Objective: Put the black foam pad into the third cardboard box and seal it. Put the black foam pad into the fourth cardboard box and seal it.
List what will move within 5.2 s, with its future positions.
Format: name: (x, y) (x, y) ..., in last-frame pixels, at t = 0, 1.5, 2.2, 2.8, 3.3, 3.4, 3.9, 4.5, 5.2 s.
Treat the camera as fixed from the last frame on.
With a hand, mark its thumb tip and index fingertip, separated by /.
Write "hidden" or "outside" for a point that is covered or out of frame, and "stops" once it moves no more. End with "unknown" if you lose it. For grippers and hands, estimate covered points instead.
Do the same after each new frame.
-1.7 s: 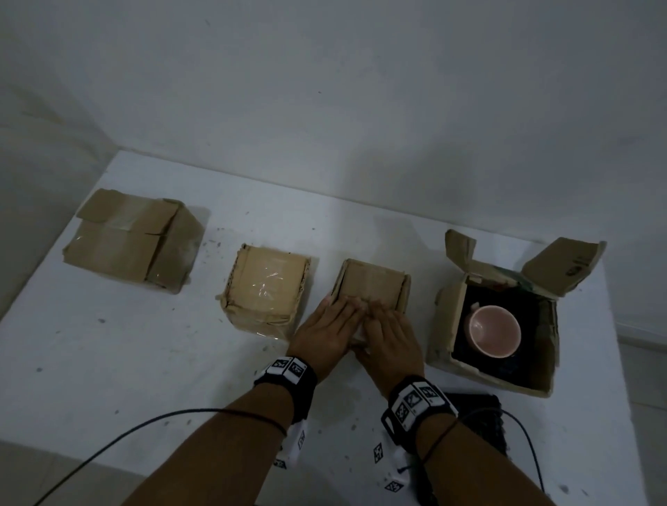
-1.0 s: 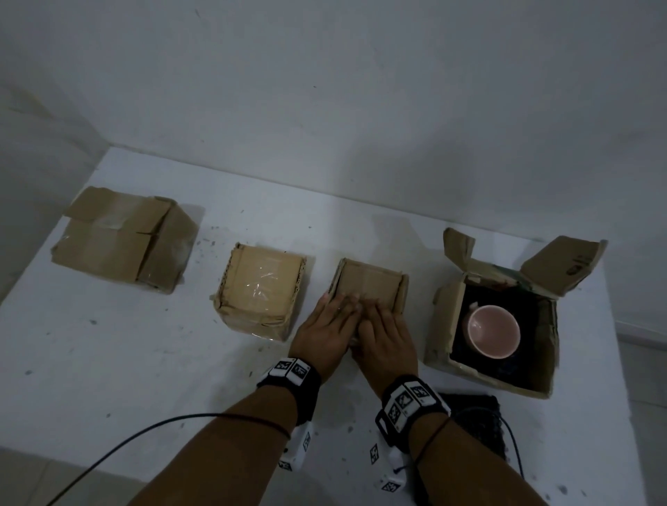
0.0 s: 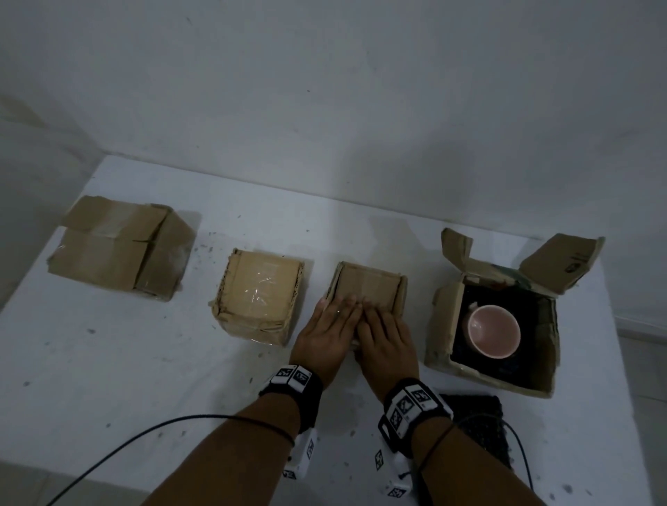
black foam pad: (472, 434) (472, 434) (476, 477) (504, 422) (521, 396) (529, 383) (542, 355) (518, 337) (510, 327)
left hand: (346, 327)/(357, 306) (382, 396)/(386, 356) (431, 445)/(429, 449) (459, 394)/(460, 385) (480, 358)/(478, 369) (490, 348)/(482, 353) (513, 320)/(501, 297) (473, 344)/(482, 325) (470, 336)/(472, 322)
right hand: (362, 352)/(362, 319) (434, 403)/(426, 366) (493, 450)/(493, 438) (534, 407)/(525, 384) (553, 370)/(552, 357) (556, 364)/(568, 351) (581, 333)/(589, 316) (527, 357)/(513, 323) (502, 369)/(504, 323)

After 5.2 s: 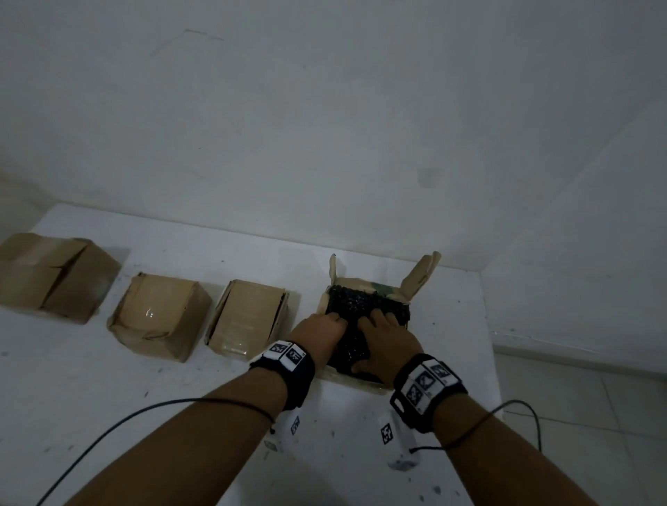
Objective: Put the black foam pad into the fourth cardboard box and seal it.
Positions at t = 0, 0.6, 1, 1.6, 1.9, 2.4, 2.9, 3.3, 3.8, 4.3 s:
black foam pad: (360, 329) (361, 329) (361, 332) (361, 336) (360, 334) (360, 338) (357, 336) (358, 340) stops
left hand: (332, 340)/(338, 328) (342, 332)/(345, 322) (342, 320)/(351, 309) (354, 340)/(359, 310) (350, 355)/(361, 310) (349, 353)/(360, 315) (343, 336)/(353, 310) (355, 346)/(356, 312) (351, 344)/(362, 302) (344, 351)/(357, 312)
right hand: (354, 366)/(361, 327) (370, 349)/(376, 338) (371, 335)/(378, 323) (365, 365)/(366, 302) (367, 366)/(360, 307) (374, 364)/(365, 300) (373, 355)/(362, 326) (384, 366)/(363, 311) (389, 352)/(371, 300) (372, 347)/(364, 307)

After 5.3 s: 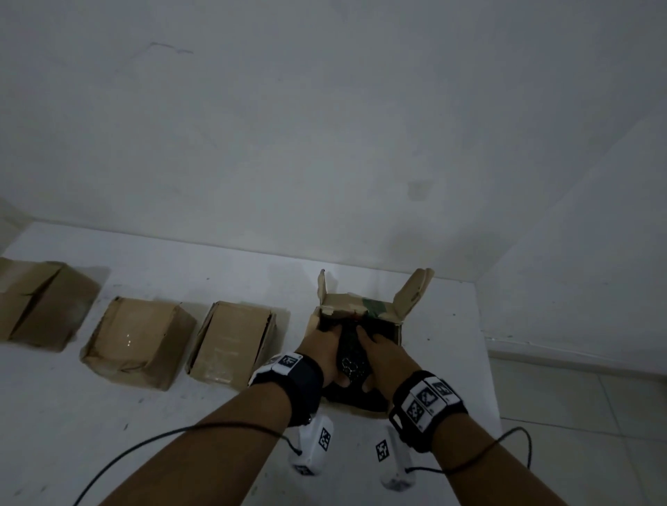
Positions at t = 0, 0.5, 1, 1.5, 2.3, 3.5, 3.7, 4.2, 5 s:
cardboard box with hinged lid holding a pink cup: (355, 355) (355, 355) (357, 347) (358, 359) (349, 367) (348, 363) (350, 364) (349, 361) (349, 358)
left hand: (347, 382)/(346, 340) (333, 336)/(328, 318) (336, 257)/(337, 293) (331, 287)/(332, 284) (322, 377)/(320, 344) (307, 396)/(313, 364) (305, 391)/(320, 363) (340, 411)/(340, 383) (338, 411)/(332, 379)
right hand: (368, 385)/(358, 322) (371, 342)/(383, 315) (444, 275)/(409, 287) (415, 319)/(404, 316) (384, 401)/(395, 354) (353, 434)/(356, 374) (347, 438)/(355, 381) (346, 411)/(354, 397) (341, 409)/(361, 379)

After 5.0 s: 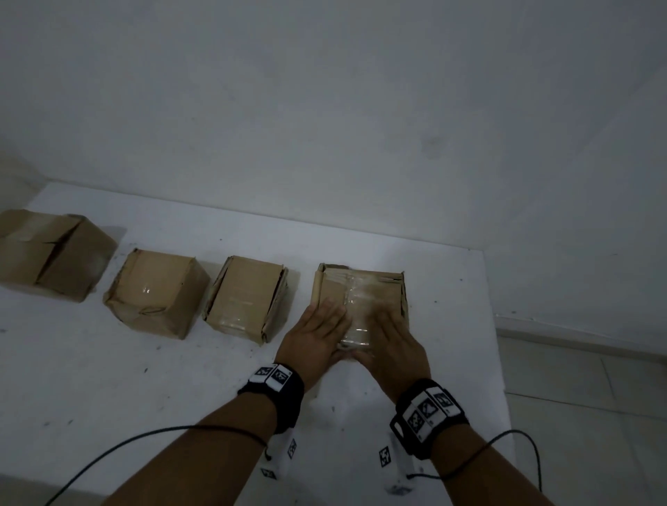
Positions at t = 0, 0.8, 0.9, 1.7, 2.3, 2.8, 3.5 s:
left hand: (348, 356)/(342, 330) (350, 353)/(343, 313) (343, 354)/(343, 312) (342, 355)/(342, 310) (349, 351)/(345, 309) (351, 323)/(350, 289) (351, 324)/(351, 286)
right hand: (351, 354)/(370, 329) (350, 353)/(380, 335) (354, 356)/(381, 340) (356, 350)/(372, 305) (354, 343)/(371, 307) (364, 333)/(380, 303) (360, 329)/(379, 302)

